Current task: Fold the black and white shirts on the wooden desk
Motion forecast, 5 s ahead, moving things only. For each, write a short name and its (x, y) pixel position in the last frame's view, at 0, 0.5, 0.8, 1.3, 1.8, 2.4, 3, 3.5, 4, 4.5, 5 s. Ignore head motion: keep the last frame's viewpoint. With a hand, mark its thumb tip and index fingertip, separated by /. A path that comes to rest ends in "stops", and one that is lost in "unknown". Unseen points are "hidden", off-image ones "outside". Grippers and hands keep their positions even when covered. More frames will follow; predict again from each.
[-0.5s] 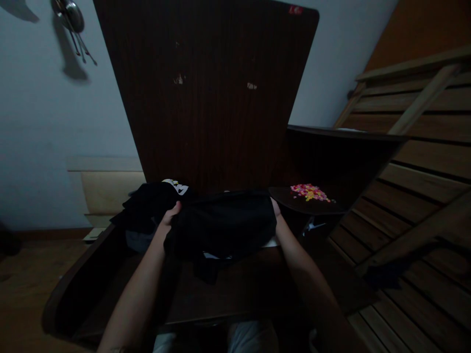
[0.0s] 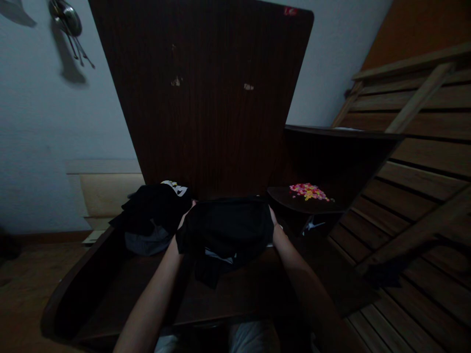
black Nike T-shirt: (224, 233) (236, 250) (235, 265) (237, 266) (233, 266) (231, 266) (232, 266) (234, 269) (234, 266) stops
left hand: (200, 201)/(208, 211) (203, 194)/(201, 189) (202, 219)/(202, 211) (200, 214)/(196, 208) (191, 201)/(191, 197) (190, 195)/(190, 192) (200, 207)/(201, 203) (204, 211)/(201, 213) (198, 210)/(200, 214) (199, 199)/(198, 196) (198, 231)/(189, 235)
right hand: (256, 199)/(247, 205) (259, 194)/(254, 200) (258, 214)/(258, 213) (264, 208)/(262, 202) (218, 219)/(214, 214) (218, 213)/(216, 212) (210, 209)/(212, 211) (220, 220)/(215, 217) (251, 210)/(251, 204) (260, 197)/(261, 197) (258, 223)/(266, 228)

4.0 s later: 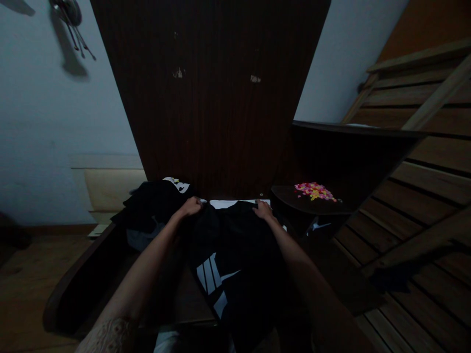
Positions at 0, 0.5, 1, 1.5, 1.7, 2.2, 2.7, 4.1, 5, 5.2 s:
left hand: (200, 208)/(202, 212) (201, 196)/(201, 193) (199, 229)/(191, 232) (186, 235)/(184, 240) (183, 234)/(180, 237) (191, 248)/(188, 249) (186, 239)/(185, 233) (177, 242)/(177, 245) (216, 214)/(219, 212) (210, 207)/(211, 205)
right hand: (254, 208)/(254, 203) (264, 196)/(264, 195) (261, 222)/(268, 228) (279, 227)/(275, 232) (276, 233)/(275, 238) (280, 240)/(279, 240) (285, 245)/(286, 242) (291, 248)/(290, 247) (288, 203)/(286, 202) (281, 207)/(285, 204)

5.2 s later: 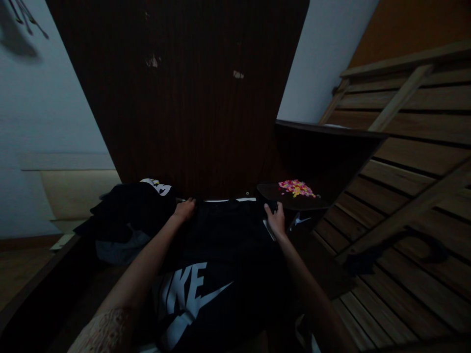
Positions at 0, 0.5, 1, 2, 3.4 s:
left hand: (195, 208)/(196, 206) (238, 209)/(238, 210) (239, 215)/(240, 200) (250, 210)/(249, 203) (235, 204)/(237, 199)
right hand: (267, 205)/(270, 202) (253, 218)/(258, 201) (265, 230)/(259, 227) (263, 233)/(261, 232) (272, 257)/(272, 242)

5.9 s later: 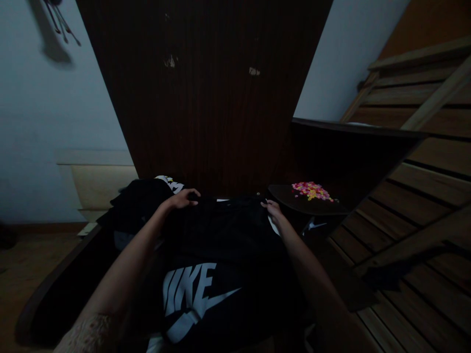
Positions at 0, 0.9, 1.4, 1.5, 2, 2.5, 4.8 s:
left hand: (196, 203)/(200, 198) (192, 203)/(193, 200) (192, 202)/(187, 203) (194, 198)/(186, 201) unknown
right hand: (259, 203)/(264, 205) (261, 207)/(255, 196) (261, 198)/(262, 200) (263, 197)/(264, 198) (268, 199)/(266, 199) (266, 197)/(264, 199) (259, 211)/(263, 212)

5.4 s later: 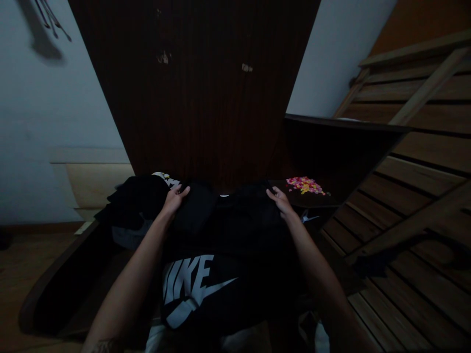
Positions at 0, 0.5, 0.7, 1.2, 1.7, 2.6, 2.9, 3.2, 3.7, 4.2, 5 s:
black Nike T-shirt: (225, 258) (228, 265) stops
left hand: (190, 189)/(191, 188) (193, 202)/(192, 203) (193, 200)/(192, 203) (191, 202)/(190, 198) (205, 207)/(206, 200) (208, 211)/(204, 204) (208, 211)/(205, 203) (209, 208)/(203, 200) (214, 212)/(209, 205) (207, 223)/(204, 215) (199, 216)/(201, 212)
right hand: (265, 192)/(268, 195) (258, 205)/(262, 208) (259, 205)/(261, 209) (259, 205)/(261, 203) (243, 206)/(244, 202) (238, 207)/(240, 200) (238, 208)/(240, 201) (238, 207)/(240, 201) (238, 207)/(240, 201) (241, 207)/(243, 201) (245, 211)/(246, 205)

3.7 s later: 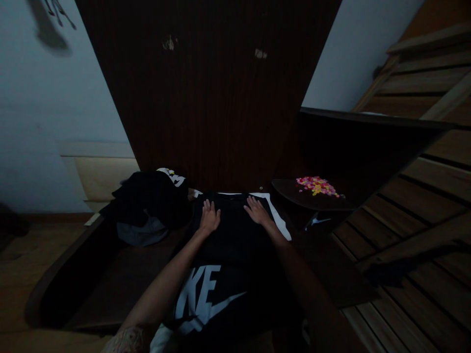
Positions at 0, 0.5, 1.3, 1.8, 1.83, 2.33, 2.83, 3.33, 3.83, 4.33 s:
left hand: (219, 210)/(214, 203) (212, 222)/(209, 213) (204, 214)/(206, 210) (196, 208)/(195, 200) (197, 208)/(196, 201) (197, 202)/(197, 203) (198, 197)/(199, 198) (201, 192)/(201, 195) (224, 192)/(223, 193) (229, 197)/(231, 196)
right hand: (244, 207)/(246, 199) (247, 206)/(249, 200) (251, 210)/(253, 204) (273, 218)/(273, 216) (272, 218)/(272, 217) (274, 216)/(273, 219) (262, 203)/(263, 204) (262, 194)/(263, 199) (232, 194)/(239, 201) (232, 192)/(233, 198)

